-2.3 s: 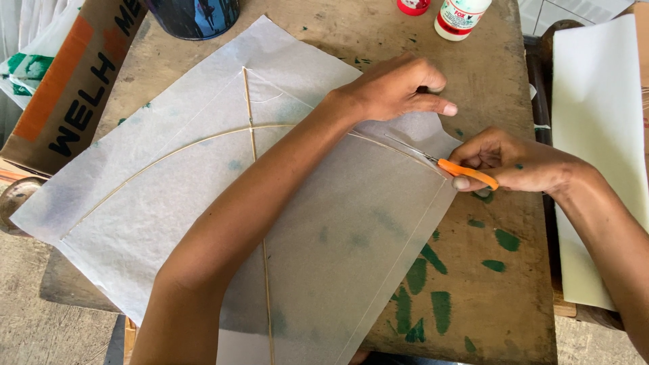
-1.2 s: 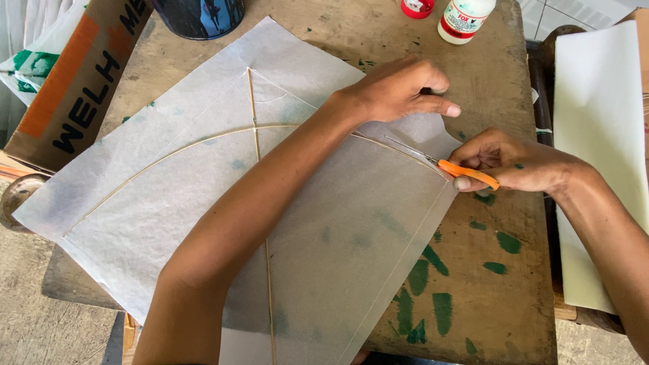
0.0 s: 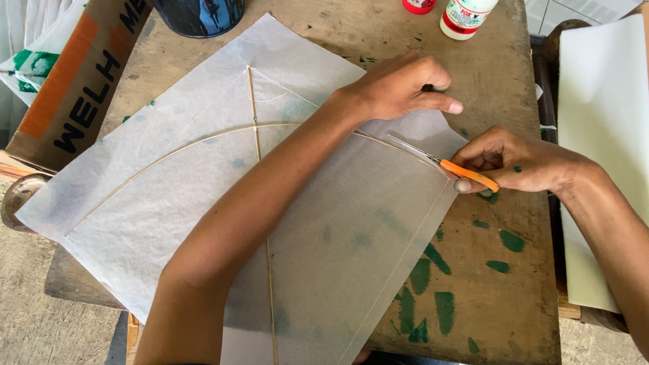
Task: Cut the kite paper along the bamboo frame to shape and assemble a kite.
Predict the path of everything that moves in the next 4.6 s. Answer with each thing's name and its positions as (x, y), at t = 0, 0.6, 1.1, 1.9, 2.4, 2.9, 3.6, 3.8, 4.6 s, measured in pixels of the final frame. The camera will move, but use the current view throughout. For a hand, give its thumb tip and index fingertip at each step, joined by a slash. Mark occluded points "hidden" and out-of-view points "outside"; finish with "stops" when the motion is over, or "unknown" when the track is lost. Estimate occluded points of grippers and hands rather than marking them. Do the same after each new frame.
orange-handled scissors: (452, 167) (448, 162) (437, 155) (436, 157) (436, 158) (434, 160) (425, 153) stops
left hand: (460, 111)/(415, 84) (464, 109)/(417, 82) (465, 109)/(418, 84) (466, 111)/(419, 87) (448, 79)/(392, 76) (423, 80)/(375, 68) stops
right hand: (454, 190)/(458, 199) (449, 181)/(460, 191) (439, 175)/(450, 184) (439, 177)/(450, 188) (436, 181)/(445, 190) (435, 183)/(447, 192) (424, 172)/(443, 182) (426, 172)/(441, 183) (425, 177)/(434, 187)

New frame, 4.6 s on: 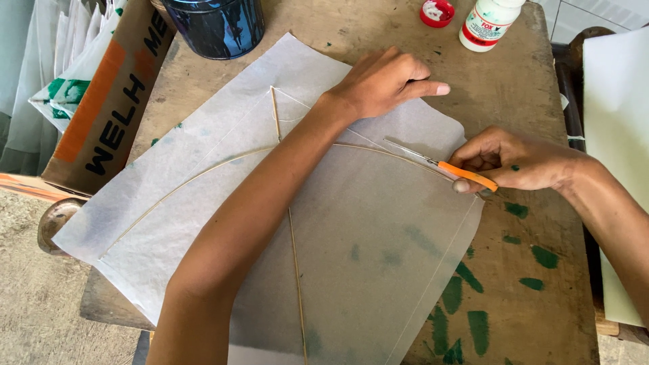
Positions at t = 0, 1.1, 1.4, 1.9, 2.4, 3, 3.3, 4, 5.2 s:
orange-handled scissors: (450, 168) (436, 157) (435, 158) (436, 159) (436, 159) (436, 158) (434, 153) (422, 151) (420, 153)
right hand: (452, 191)/(461, 200) (436, 176)/(449, 186) (435, 176)/(457, 184) (436, 178)/(451, 189) (437, 181)/(452, 191) (438, 178)/(446, 188) (435, 171)/(455, 179) (421, 169)/(444, 177) (419, 174)/(453, 178)

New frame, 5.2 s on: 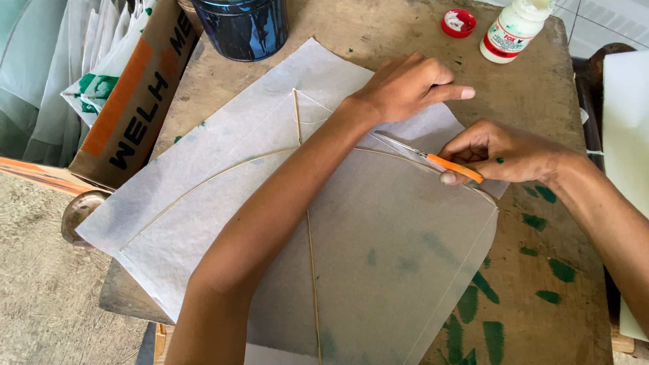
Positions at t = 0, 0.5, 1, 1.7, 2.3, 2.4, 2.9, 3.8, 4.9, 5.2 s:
orange-handled scissors: (438, 161) (439, 160) (448, 158) (457, 162) (484, 158) (474, 157) (486, 153) (449, 158) (422, 144) (421, 145)
left hand: (473, 94)/(420, 90) (473, 91)/(421, 82) (444, 57)/(389, 78) (388, 88)/(377, 83) (410, 103)/(392, 80) (405, 106)/(398, 78) (425, 91)/(394, 76) (426, 74)/(386, 66) (428, 81)/(386, 69) (427, 80)/(386, 68)
right hand: (437, 182)/(471, 187) (440, 178)/(461, 187) (448, 180)/(455, 187) (456, 186)/(445, 181) (486, 185)/(465, 172) (475, 183)/(458, 177) (495, 184)/(466, 162) (450, 183)/(450, 182) (422, 158)/(448, 159) (420, 158)/(447, 161)

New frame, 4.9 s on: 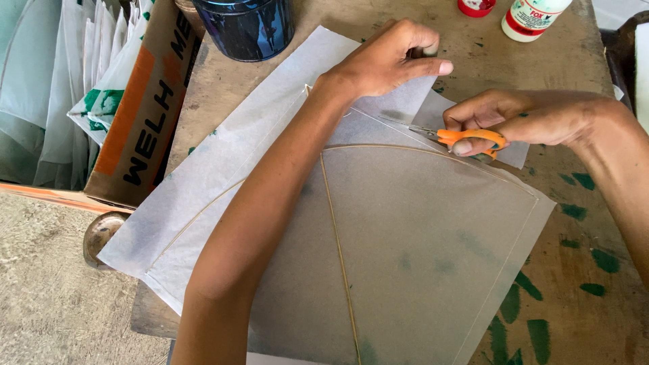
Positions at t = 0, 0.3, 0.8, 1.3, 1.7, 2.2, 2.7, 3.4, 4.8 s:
orange-handled scissors: (451, 136) (450, 136) (448, 138) (447, 140) (448, 140) (447, 141) (447, 141) (437, 137) (436, 138)
right hand: (453, 151)/(480, 150) (451, 151)/(478, 152) (448, 154)/(467, 162) (449, 159)/(470, 164) (447, 160)/(471, 164) (450, 163)/(473, 165) (450, 163)/(472, 164) (439, 156)/(461, 158) (439, 159)/(456, 162)

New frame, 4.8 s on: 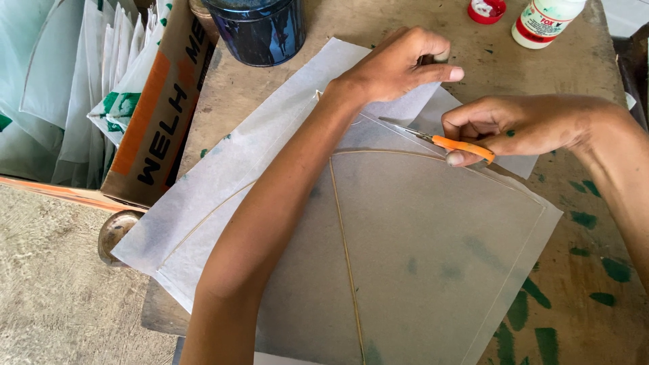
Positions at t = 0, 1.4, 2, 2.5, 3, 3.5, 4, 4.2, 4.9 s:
orange-handled scissors: (444, 143) (432, 137) (432, 138) (426, 134) (421, 133) stops
left hand: (463, 74)/(417, 59) (462, 71)/(420, 62) (462, 73)/(418, 61) (462, 71)/(420, 61) (455, 40)/(408, 53) (414, 40)/(370, 38) stops
right hand: (447, 164)/(464, 167) (433, 158)/(458, 156) (434, 160)/(460, 156) (428, 155)/(448, 155) (422, 154)/(453, 149) (423, 151)/(449, 152) (417, 150)/(452, 144) (419, 151)/(449, 145) (420, 155)/(447, 147)

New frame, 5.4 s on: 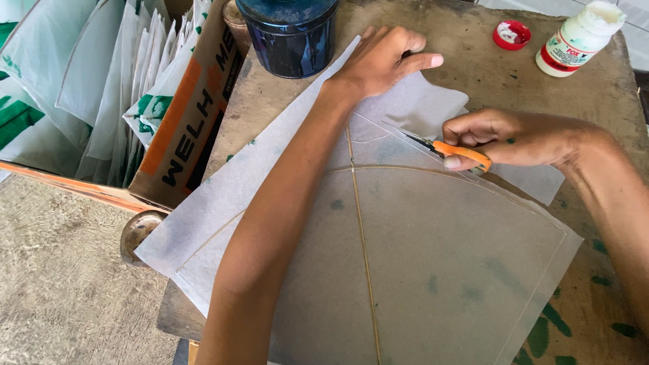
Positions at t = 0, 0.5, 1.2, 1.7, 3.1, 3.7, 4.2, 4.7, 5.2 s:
orange-handled scissors: (443, 148) (430, 141) (430, 143) (430, 143) (417, 134) (417, 136) (417, 133) (402, 126) (407, 127)
left hand: (443, 61)/(398, 59) (445, 58)/(399, 53) (445, 60)/(400, 56) (446, 59)/(399, 56) (447, 57)/(401, 55) (448, 58)/(401, 56) (446, 58)/(400, 54) (448, 55)/(401, 54) (418, 32)/(378, 53)
right hand: (442, 165)/(470, 166) (428, 158)/(459, 157) (430, 162)/(459, 157) (431, 164)/(458, 159) (416, 151)/(445, 148) (417, 155)/(445, 153) (416, 150)/(444, 149) (398, 140)/(436, 132) (405, 142)/(431, 142)

